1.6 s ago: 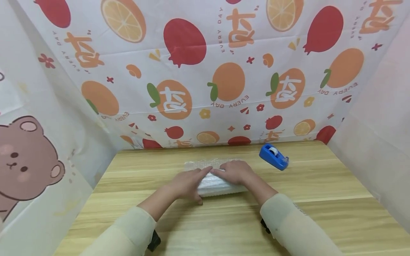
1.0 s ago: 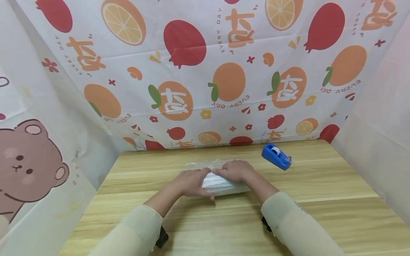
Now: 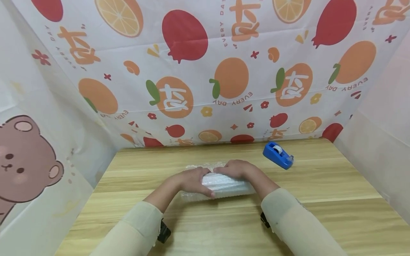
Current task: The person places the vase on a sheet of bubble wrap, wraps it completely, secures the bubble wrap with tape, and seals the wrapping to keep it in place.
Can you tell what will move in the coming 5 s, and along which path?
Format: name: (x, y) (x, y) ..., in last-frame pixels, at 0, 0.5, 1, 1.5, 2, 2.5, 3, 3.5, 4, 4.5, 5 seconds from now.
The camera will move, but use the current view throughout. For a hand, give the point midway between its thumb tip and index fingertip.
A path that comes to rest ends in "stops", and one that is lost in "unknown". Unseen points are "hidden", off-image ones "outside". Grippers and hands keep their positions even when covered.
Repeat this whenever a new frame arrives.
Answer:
white vase in bubble wrap: (218, 183) (222, 182) (221, 182) (222, 181) (221, 182) (221, 182) (221, 179) (221, 177) (222, 177) (223, 174) (223, 173)
left hand: (202, 182) (209, 175) (207, 188) (209, 187) (209, 186) (209, 186) (209, 183) (208, 183) (208, 183) (210, 180) (210, 179)
right hand: (208, 172) (208, 171) (214, 170) (215, 170) (214, 171) (213, 162) (208, 180) (210, 180) (210, 180) stops

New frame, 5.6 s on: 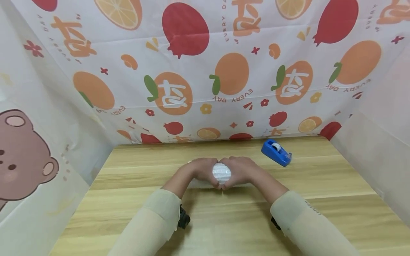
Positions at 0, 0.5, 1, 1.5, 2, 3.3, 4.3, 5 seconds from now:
white vase in bubble wrap: (222, 174) (222, 183) (222, 185) (223, 185) (224, 183) (221, 183) (221, 186) (222, 182)
left hand: (208, 180) (207, 191) (211, 185) (210, 167) (208, 165) (206, 187) stops
right hand: (209, 178) (210, 188) (209, 188) (209, 182) (210, 180) (211, 182) (216, 170) (214, 184)

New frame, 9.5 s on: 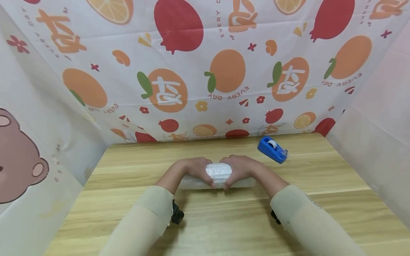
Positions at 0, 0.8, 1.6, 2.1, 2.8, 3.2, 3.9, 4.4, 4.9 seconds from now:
white vase in bubble wrap: (218, 175) (219, 183) (220, 180) (220, 177) (220, 176) (220, 176) (220, 172) stops

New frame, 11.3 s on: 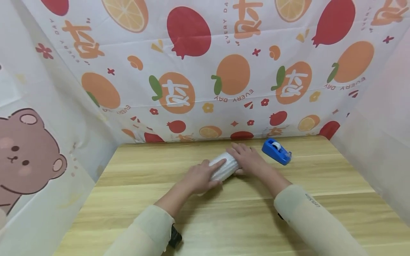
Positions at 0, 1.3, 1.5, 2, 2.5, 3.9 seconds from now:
left hand: (214, 172) (217, 181) stops
right hand: (219, 161) (220, 148) (220, 148) (238, 144) unknown

